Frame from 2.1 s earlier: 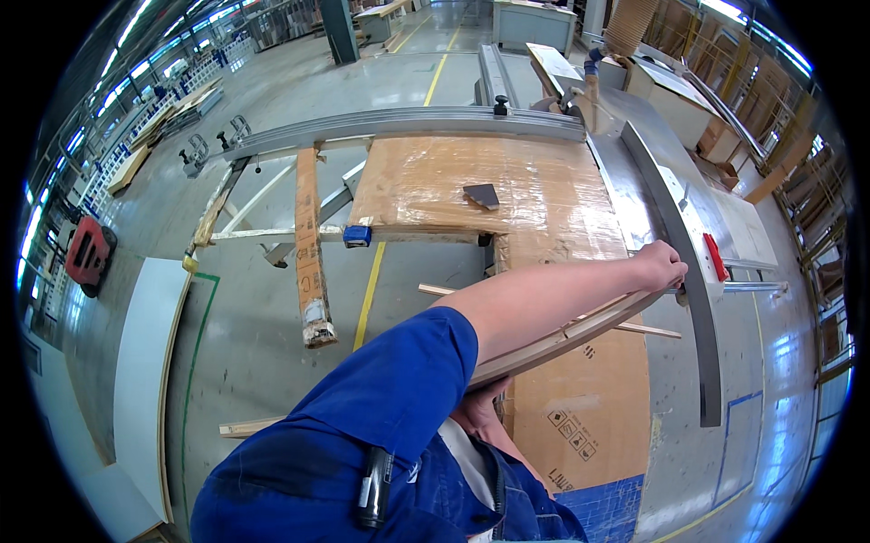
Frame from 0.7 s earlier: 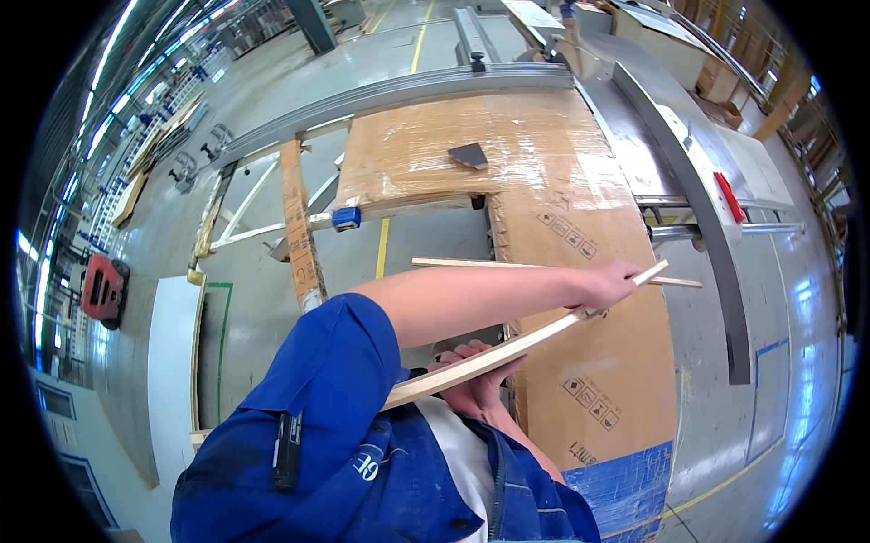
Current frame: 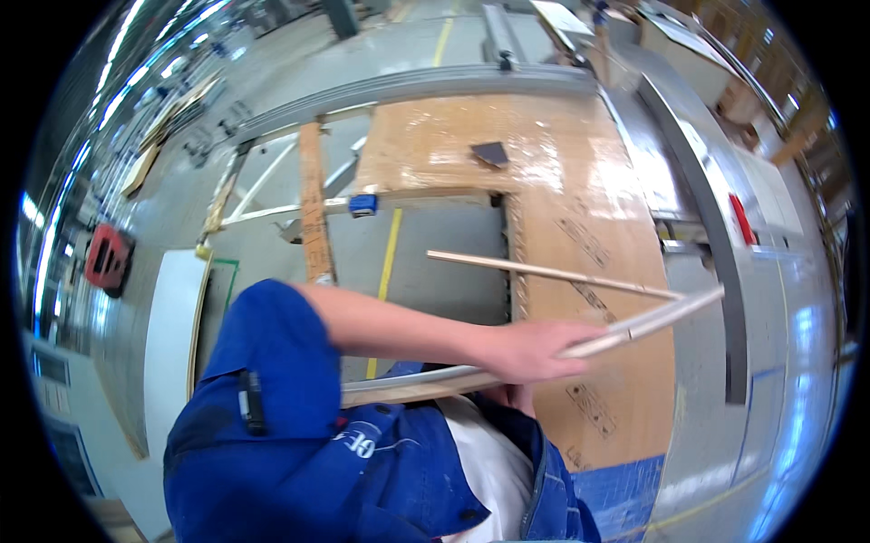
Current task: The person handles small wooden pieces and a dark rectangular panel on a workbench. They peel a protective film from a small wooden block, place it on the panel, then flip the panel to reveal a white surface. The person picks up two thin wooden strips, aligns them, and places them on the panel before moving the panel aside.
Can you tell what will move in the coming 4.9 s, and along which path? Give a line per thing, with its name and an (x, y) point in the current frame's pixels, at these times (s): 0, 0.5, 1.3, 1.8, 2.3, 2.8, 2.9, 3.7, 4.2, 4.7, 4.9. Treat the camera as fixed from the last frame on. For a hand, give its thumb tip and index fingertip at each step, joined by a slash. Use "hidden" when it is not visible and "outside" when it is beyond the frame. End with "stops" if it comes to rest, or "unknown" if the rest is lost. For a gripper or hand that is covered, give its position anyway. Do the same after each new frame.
long dark rectangular panel: (469, 380) (553, 268) (466, 241) (455, 229) (520, 204) (577, 216) (592, 216) (637, 217) (630, 226) (631, 202) (631, 191)
thin wooden strip: (560, 274) (560, 274) (560, 274) (575, 301) (603, 449) (610, 466) (615, 465) (587, 487) (591, 456) stops
left hand: (575, 367)/(597, 334) (411, 311)/(402, 310) (391, 271)/(389, 305) (396, 258)/(399, 299) (490, 228)/(489, 257) (560, 240)/(546, 256) (581, 231)/(567, 248) (624, 242)/(610, 254) (539, 280)/(538, 257) (545, 299)/(553, 271) (544, 300)/(552, 272)
right hand: (531, 346)/(501, 340) (562, 286)/(535, 267) (484, 239)/(480, 228) (562, 299)/(565, 295) (603, 453)/(605, 453) (603, 426)/(624, 415) (604, 398)/(629, 386) (557, 417)/(566, 405) (601, 340)/(634, 322) (617, 306)/(643, 286) (624, 293)/(648, 273)

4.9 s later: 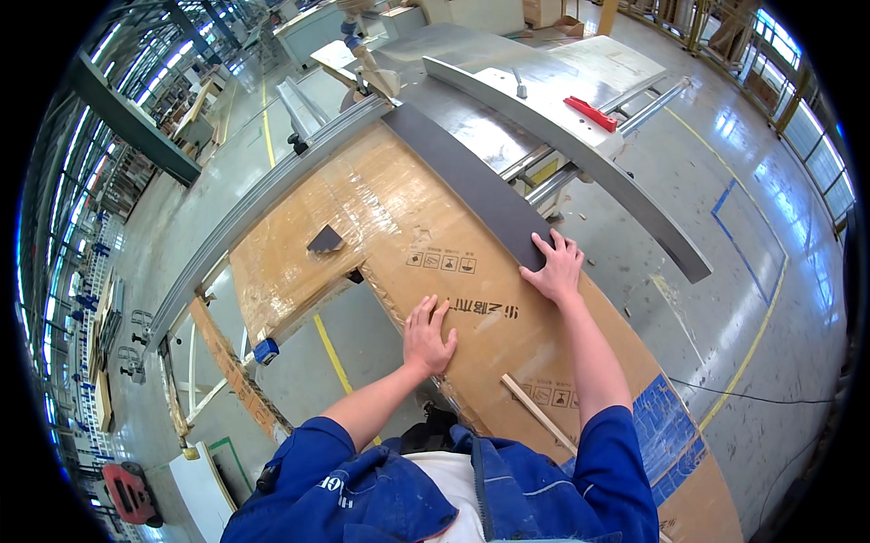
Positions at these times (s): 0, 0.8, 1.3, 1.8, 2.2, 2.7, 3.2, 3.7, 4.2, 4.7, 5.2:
long dark rectangular panel: (470, 178) (477, 174) (474, 172) (471, 167) (471, 167) (469, 164) (466, 164) (463, 162) (458, 161) (453, 159) (446, 157)
cardboard-covered sliding saw table: (439, 266) (443, 267) (442, 266) (441, 263) (440, 260) (439, 259) (439, 256) (437, 253) (435, 252) (427, 245) (421, 241)
left hand: (453, 331)/(444, 302) (388, 278)/(378, 300) (389, 280)/(379, 299) (393, 281)/(382, 299) (394, 280)/(383, 298) (396, 278)/(382, 295) (399, 277)/(382, 293) (399, 275)/(379, 289) (397, 271)/(379, 287) (392, 268)/(375, 285) (388, 265)/(371, 282)
right hand: (525, 270)/(536, 236) (519, 250)/(514, 235) (520, 245)/(514, 234) (522, 250)/(510, 231) (521, 252)/(510, 236) (521, 250)/(508, 233) (523, 247)/(510, 233) (520, 241)/(509, 231) (518, 237)/(506, 227) (508, 231)/(497, 222) (503, 226)/(493, 218)

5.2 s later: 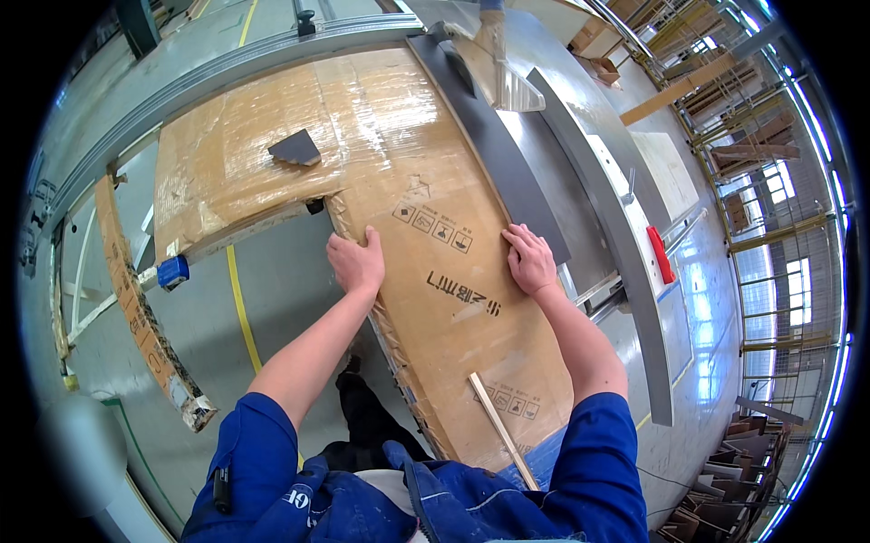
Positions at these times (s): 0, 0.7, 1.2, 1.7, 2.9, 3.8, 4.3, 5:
long dark rectangular panel: (495, 141) (491, 139) (486, 137) (480, 135) (473, 141) (472, 139) (475, 136) (453, 130)
cardboard-covered sliding saw table: (432, 227) (428, 219) (425, 211) (420, 210) (415, 207) (417, 206) (420, 203) (421, 200)
right hand: (514, 247)/(507, 232) (509, 234)/(502, 221) (505, 227)/(498, 216) (501, 224)/(493, 214) (495, 220)/(488, 213) (494, 219)/(487, 211) (498, 215)/(490, 207) (439, 277)/(434, 248)

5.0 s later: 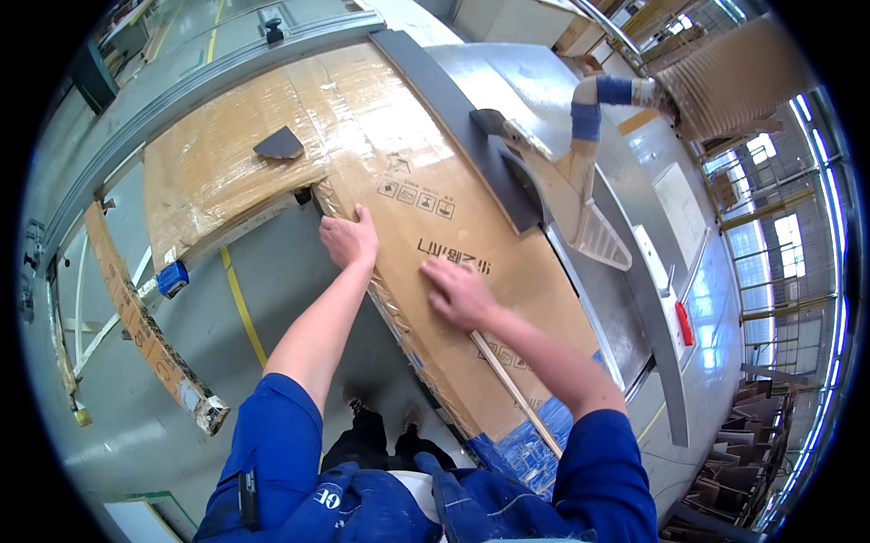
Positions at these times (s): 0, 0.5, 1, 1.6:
cardboard-covered sliding saw table: (416, 200) (410, 200) (395, 194) (399, 195)
left hand: (359, 206)/(332, 221) (351, 252)/(335, 252) (226, 407)/(219, 401) (380, 114)/(385, 110)
right hand: (438, 288)/(432, 258) (420, 301)/(417, 265) (402, 294)/(399, 261) (437, 341)/(444, 332)

